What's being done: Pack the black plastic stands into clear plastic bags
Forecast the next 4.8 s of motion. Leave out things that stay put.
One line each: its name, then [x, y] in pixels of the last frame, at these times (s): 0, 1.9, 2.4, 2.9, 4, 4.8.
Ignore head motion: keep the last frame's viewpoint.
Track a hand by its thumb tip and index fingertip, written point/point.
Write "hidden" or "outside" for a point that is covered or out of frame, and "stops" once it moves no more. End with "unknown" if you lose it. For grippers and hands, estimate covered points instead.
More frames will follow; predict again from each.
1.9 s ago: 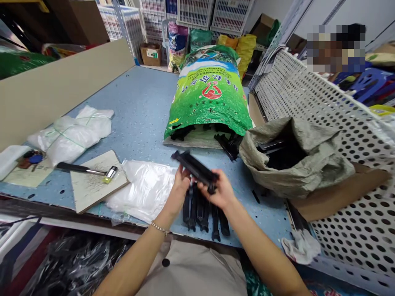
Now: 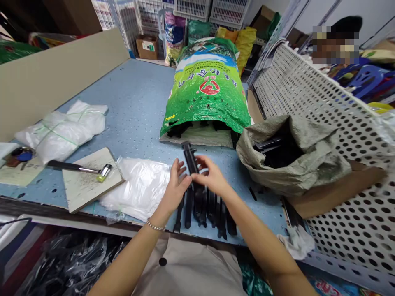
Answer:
black plastic stand: [192, 164] [157, 191] [156, 179] [145, 178] [126, 166] [131, 196]
clear plastic bag: hidden hidden hidden [141, 183] [138, 185] [133, 191]
left hand: [187, 177]/[181, 162] [155, 187]/[155, 179] [151, 184]/[152, 185] [141, 181]/[134, 179] [127, 186]/[135, 184] [121, 195]/[125, 172]
right hand: [196, 172]/[197, 157] [170, 209]/[171, 197] [174, 195]/[171, 190] [167, 191]/[163, 188] [151, 179]/[150, 178] [162, 193]/[144, 212]

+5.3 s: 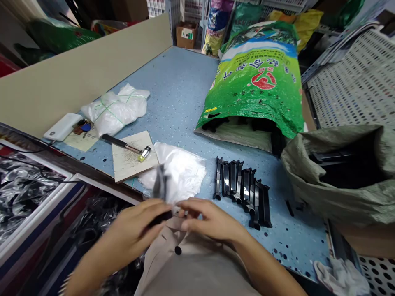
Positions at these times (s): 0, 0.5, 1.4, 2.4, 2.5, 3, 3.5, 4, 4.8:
black plastic stand: [222, 178] [216, 179] [180, 161] [180, 181] [184, 178] [131, 243] hidden hidden hidden
black plastic stand: [236, 180] [236, 180] [236, 180] [236, 180] [236, 180] [236, 180] [215, 188] [221, 172] [194, 157]
clear plastic bag: hidden hidden [179, 178] [173, 177] [173, 179] [135, 241] hidden hidden hidden
left hand: [157, 224]/[170, 206] [149, 227]/[143, 235] [178, 171]/[173, 170] [161, 173]/[167, 157] [164, 179]/[172, 161] [133, 245]/[141, 235] [156, 223]/[144, 234] [182, 169]/[176, 173] [160, 169]/[166, 167]
right hand: [185, 218]/[179, 204] [222, 190]/[221, 176] [186, 174]/[185, 174] [192, 194]/[187, 197] [190, 190]/[185, 192] [217, 182]/[208, 174] [228, 181]/[219, 179] [219, 179]/[212, 181] [197, 170]/[193, 172]

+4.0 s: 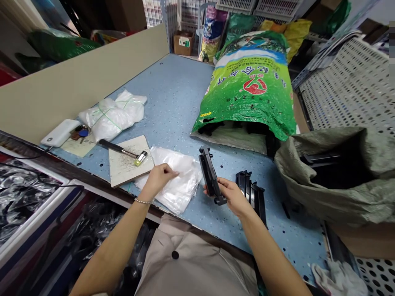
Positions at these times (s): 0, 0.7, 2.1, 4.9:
black plastic stand: [210, 175] [182, 160] hidden hidden
black plastic stand: [244, 186] [244, 186] [214, 190] hidden
black plastic stand: [259, 203] [259, 203] [259, 203] [261, 217]
left hand: [178, 173]/[172, 177] [155, 173]/[162, 171] [142, 240]/[128, 252] unknown
right hand: [213, 182]/[207, 184] [191, 173]/[188, 175] [228, 187]/[221, 184] [259, 215]/[272, 202]

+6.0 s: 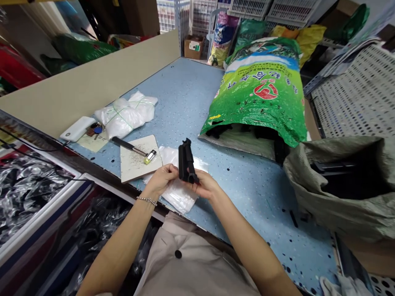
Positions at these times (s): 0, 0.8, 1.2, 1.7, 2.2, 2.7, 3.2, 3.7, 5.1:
black plastic stand: [187, 162] [195, 176] [171, 186] hidden hidden hidden hidden hidden hidden
black plastic stand: hidden hidden hidden hidden [223, 137] [227, 200] [222, 184] [232, 205] [241, 206]
clear plastic bag: [181, 181] [183, 172] [169, 181] hidden hidden hidden hidden hidden hidden
left hand: [182, 173]/[172, 175] [176, 188]/[188, 171] [176, 217]/[185, 203] unknown
right hand: [187, 172]/[187, 173] [193, 186]/[189, 188] [184, 207]/[179, 200] [215, 156]/[212, 150] [222, 151]/[217, 143] [244, 188]/[241, 181] [227, 207]/[229, 204] unknown

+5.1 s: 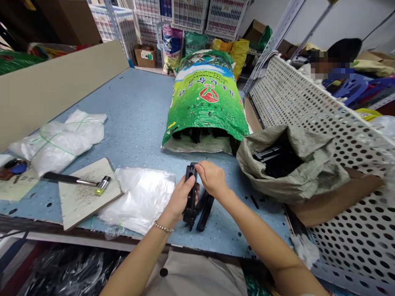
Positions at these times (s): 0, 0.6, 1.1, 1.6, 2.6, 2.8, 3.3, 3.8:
black plastic stand: [191, 195] [180, 183] [280, 165] [349, 121] hidden hidden hidden hidden
black plastic stand: hidden hidden hidden hidden hidden [188, 152] [191, 194] [191, 195]
grey-green woven sack: [289, 164] [289, 164] [289, 164] [292, 169] [281, 167] stops
left hand: [195, 177]/[196, 182] [180, 170]/[184, 174] [236, 167]/[237, 161] [322, 151]/[350, 130] [202, 178]/[200, 168] [181, 156]/[188, 157] [197, 178]/[200, 184] [198, 188]/[192, 176]
right hand: [198, 166]/[199, 173] [178, 211]/[182, 194] [279, 178]/[280, 158] unknown

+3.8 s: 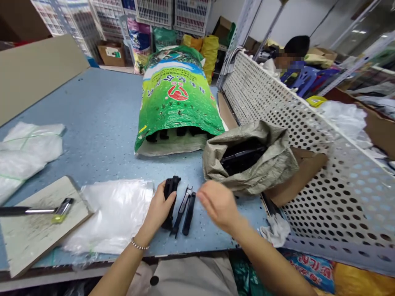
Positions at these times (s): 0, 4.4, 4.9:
black plastic stand: [170, 201] [179, 198] [179, 198]
black plastic stand: hidden [228, 96] [247, 100]
green printed woven sack: [177, 99] [156, 119] [157, 118]
left hand: [177, 191]/[170, 180] [118, 167]/[118, 164] [120, 168]/[121, 164]
right hand: [198, 194]/[199, 196] [220, 107]/[220, 107] [267, 106]/[253, 110]

